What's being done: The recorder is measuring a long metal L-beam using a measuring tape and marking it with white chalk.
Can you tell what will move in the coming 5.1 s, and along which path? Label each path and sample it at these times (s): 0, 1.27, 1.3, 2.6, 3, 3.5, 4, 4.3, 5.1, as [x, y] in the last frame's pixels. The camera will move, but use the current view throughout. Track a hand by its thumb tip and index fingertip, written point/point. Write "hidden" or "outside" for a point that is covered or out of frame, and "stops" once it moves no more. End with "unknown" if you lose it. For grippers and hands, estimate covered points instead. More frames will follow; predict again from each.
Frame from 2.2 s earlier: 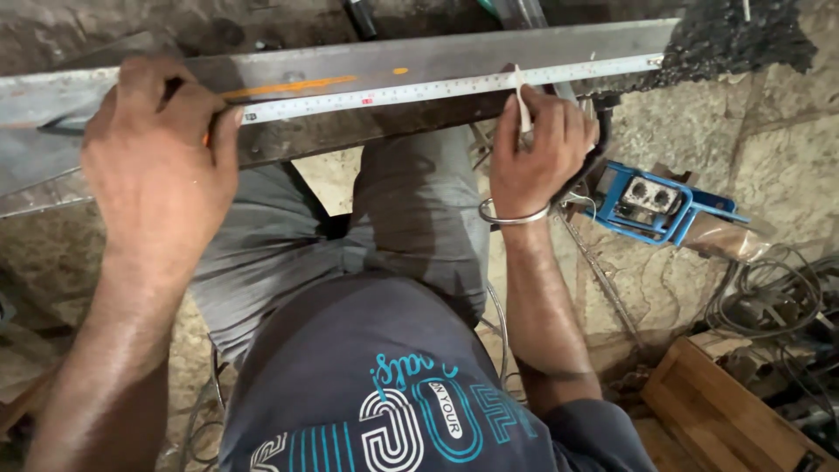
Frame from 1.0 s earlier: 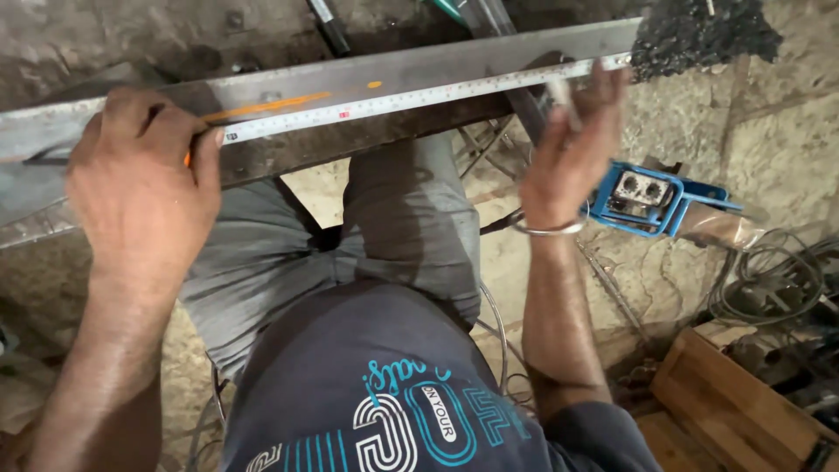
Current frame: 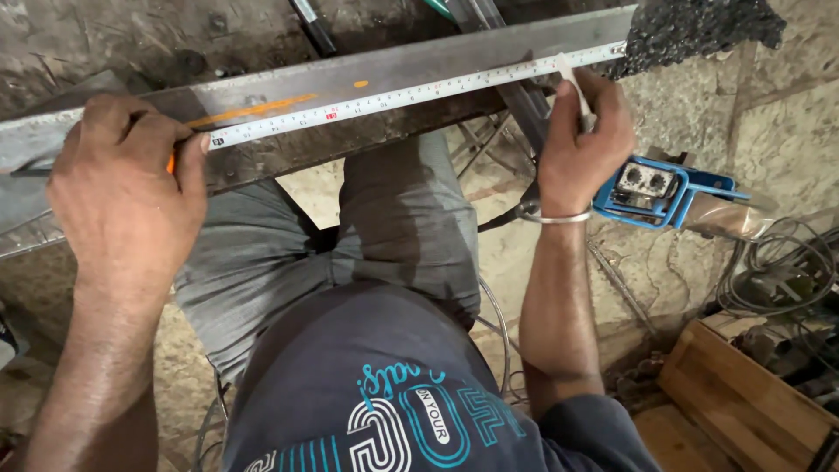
measuring tape: [363, 108] [356, 101] [356, 101] [361, 135] [384, 132] [416, 112] [409, 109] stops
white chalk: [574, 87] [551, 63] [551, 63] [591, 67] [576, 58] [571, 50] [567, 67] [566, 68] [561, 61]
left hand: [197, 146]/[174, 151] [199, 144]/[174, 148] [199, 143]/[173, 150] [214, 177]/[186, 175] [276, 191]/[241, 160] [294, 182]/[329, 132] [284, 176]/[314, 124] stops
right hand: [572, 84]/[578, 74] [548, 58]/[560, 52] [549, 56]/[558, 52] [570, 68]/[579, 48] [559, 67]/[561, 60] [547, 60]/[555, 55] [547, 78]/[550, 64] [546, 79]/[549, 69] [542, 72]/[543, 63]

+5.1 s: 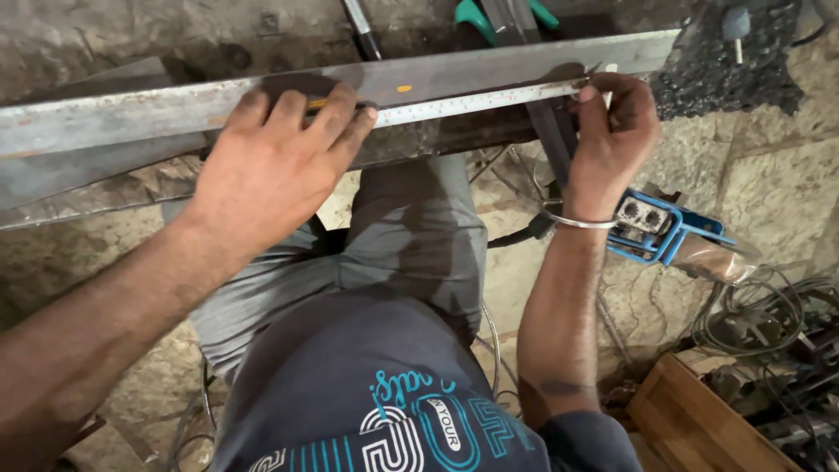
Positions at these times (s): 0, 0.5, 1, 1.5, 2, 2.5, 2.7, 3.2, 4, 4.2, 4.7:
long metal L-beam: [229, 102] [229, 102] [229, 102] [223, 104] [220, 109] [223, 97] [228, 99] [297, 91] [320, 92] [322, 95] [342, 106]
measuring tape: [452, 106] [437, 104] [429, 106] [438, 89] [406, 117] [401, 130] [404, 137] [445, 152] [460, 143] [463, 144] [454, 142]
white chalk: [610, 81] [570, 88] [530, 94] outside [677, 9] [697, 81] [678, 121] [659, 140] [604, 161] [604, 158] [595, 153]
left hand: [328, 157]/[360, 108] [330, 154]/[351, 104] [331, 149]/[352, 98] [329, 145]/[350, 101] [323, 146]/[364, 116] [332, 151]/[367, 126] [321, 170]/[355, 146] [327, 191]/[360, 165] [327, 170]/[372, 144] [327, 171]/[371, 145] [312, 167]/[364, 148]
right hand: [589, 89]/[592, 81] [617, 89]/[613, 72] [525, 91]/[529, 87] [656, 2]/outside [667, 11]/outside [681, 87]/[706, 58] [669, 146]/[669, 129] [631, 132]/[675, 121] [578, 153]/[594, 144] [572, 152]/[592, 142] [565, 150]/[580, 138]

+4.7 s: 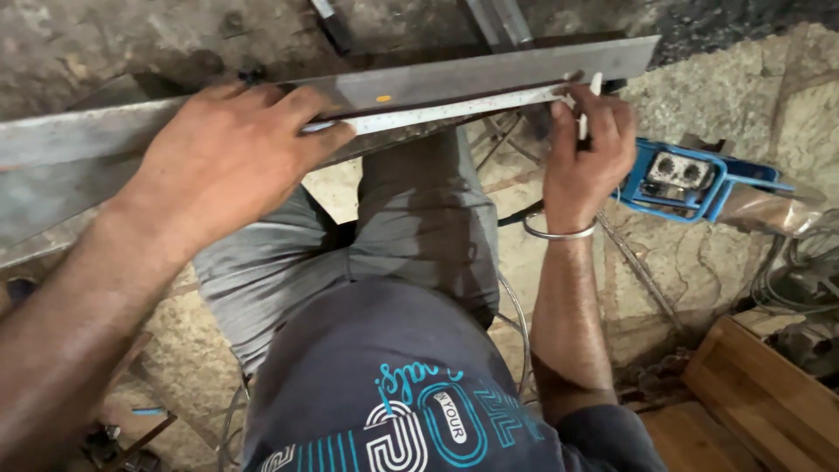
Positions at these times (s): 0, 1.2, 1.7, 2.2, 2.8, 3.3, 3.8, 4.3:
long metal L-beam: [321, 92] [221, 106] stops
measuring tape: [433, 111] [437, 107] [427, 109] [422, 108] [411, 111] [414, 109] [411, 107] [364, 115]
white chalk: [590, 102] [585, 101] [603, 93] [542, 101] [506, 99] [498, 92] [542, 82] [570, 82]
left hand: [290, 156]/[340, 130] [292, 153]/[338, 122] [289, 153]/[332, 123] [304, 150]/[337, 119] [304, 154]/[335, 119] [306, 150]/[335, 118] [305, 149]/[334, 120] [227, 169]/[266, 135]
right hand: [558, 103]/[572, 88] [556, 102]/[573, 86] [577, 98]/[587, 86] [542, 106]/[547, 95] [499, 100]/[504, 88] [496, 94]/[499, 81] [525, 78]/[530, 72] [559, 91]/[562, 80]

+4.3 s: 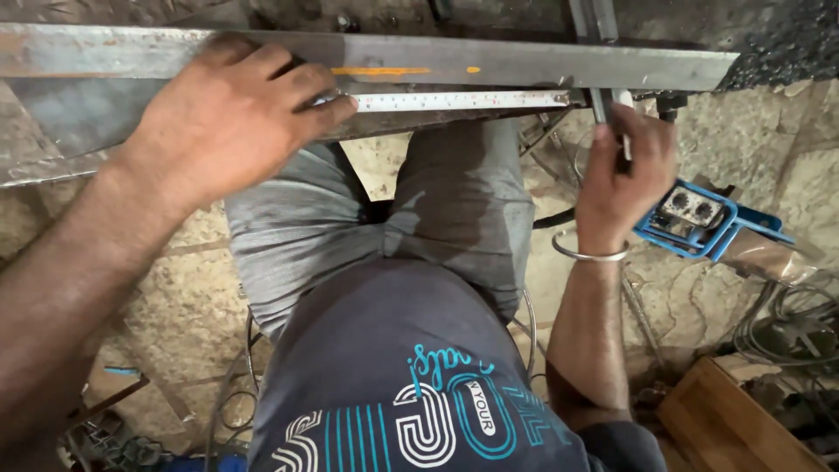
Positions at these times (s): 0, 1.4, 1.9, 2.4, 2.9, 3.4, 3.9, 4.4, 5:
measuring tape: [439, 101] [433, 91] [436, 90] [427, 86] [419, 88] [417, 87] [412, 90] [358, 89] [356, 84]
white chalk: [625, 113] [587, 83] [590, 90] [565, 98] [502, 95] [500, 87] [566, 93] [520, 79] [524, 84]
left hand: [295, 125]/[340, 101] [301, 117]/[336, 92] [303, 110]/[337, 86] [309, 103]/[341, 79] [312, 103]/[341, 83] [314, 104]/[340, 84] [268, 118]/[318, 96] [200, 122]/[253, 90] [209, 112]/[261, 87]
right hand: [614, 119]/[618, 110] [559, 99]/[566, 90] [560, 101]/[571, 92] [569, 101]/[570, 81] [493, 92]/[501, 87] [493, 85]/[501, 81] [557, 111]/[553, 92] [494, 91]/[504, 77] [496, 91]/[506, 76]

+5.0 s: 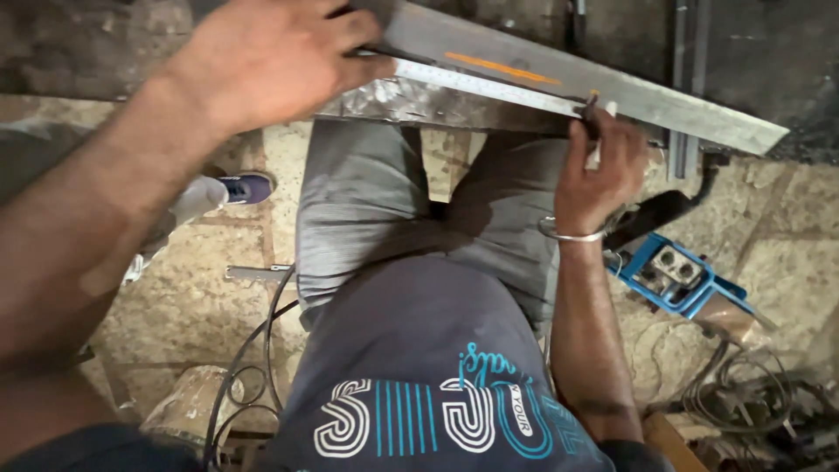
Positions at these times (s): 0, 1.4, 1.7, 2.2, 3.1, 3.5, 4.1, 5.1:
measuring tape: [465, 83] [462, 77] [461, 76] [458, 75] [406, 62] [408, 56] [387, 58] [386, 56]
white chalk: [604, 123] [540, 103] [538, 100] [577, 112] [559, 94] [566, 91] [481, 69] [510, 56]
left hand: [332, 68]/[383, 60] [347, 70]/[396, 56] [349, 66]/[397, 54] [335, 64]/[387, 53] [302, 56]/[291, 28] [307, 41]/[295, 9] [304, 45]/[312, 19] [295, 42]/[306, 18]
right hand: [576, 123]/[590, 112] [537, 99]/[544, 94] [532, 96]/[540, 92] [571, 106]/[578, 98] [530, 105]/[542, 95] [532, 103]/[546, 88] [475, 73]/[480, 66] [493, 51]/[500, 48]

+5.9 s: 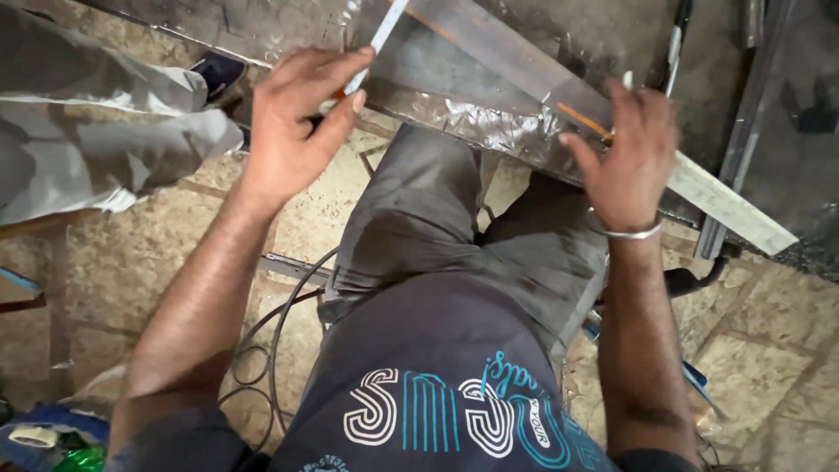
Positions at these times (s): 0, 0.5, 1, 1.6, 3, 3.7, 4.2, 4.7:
long metal L-beam: [531, 72] [573, 122] [624, 149] [638, 145] stops
measuring tape: [378, 42] [381, 33] [582, 134] [581, 144] [580, 142] [574, 139] [587, 141] [576, 136]
white chalk: [627, 84] [668, 146] [723, 170] [680, 210] [681, 198] [681, 198] [663, 186] [630, 170]
left hand: [361, 94]/[368, 57] [352, 93]/[367, 51] [446, 161]/[476, 143] [467, 111]/[503, 108] [478, 114]/[512, 107] [479, 113]/[510, 99] stops
right hand: [565, 133]/[621, 84] [636, 174]/[662, 140] [685, 200]/[717, 163] [645, 198]/[680, 193] [655, 187]/[675, 184] [654, 188]/[672, 187] [664, 189]/[694, 171] [628, 164]/[634, 163]

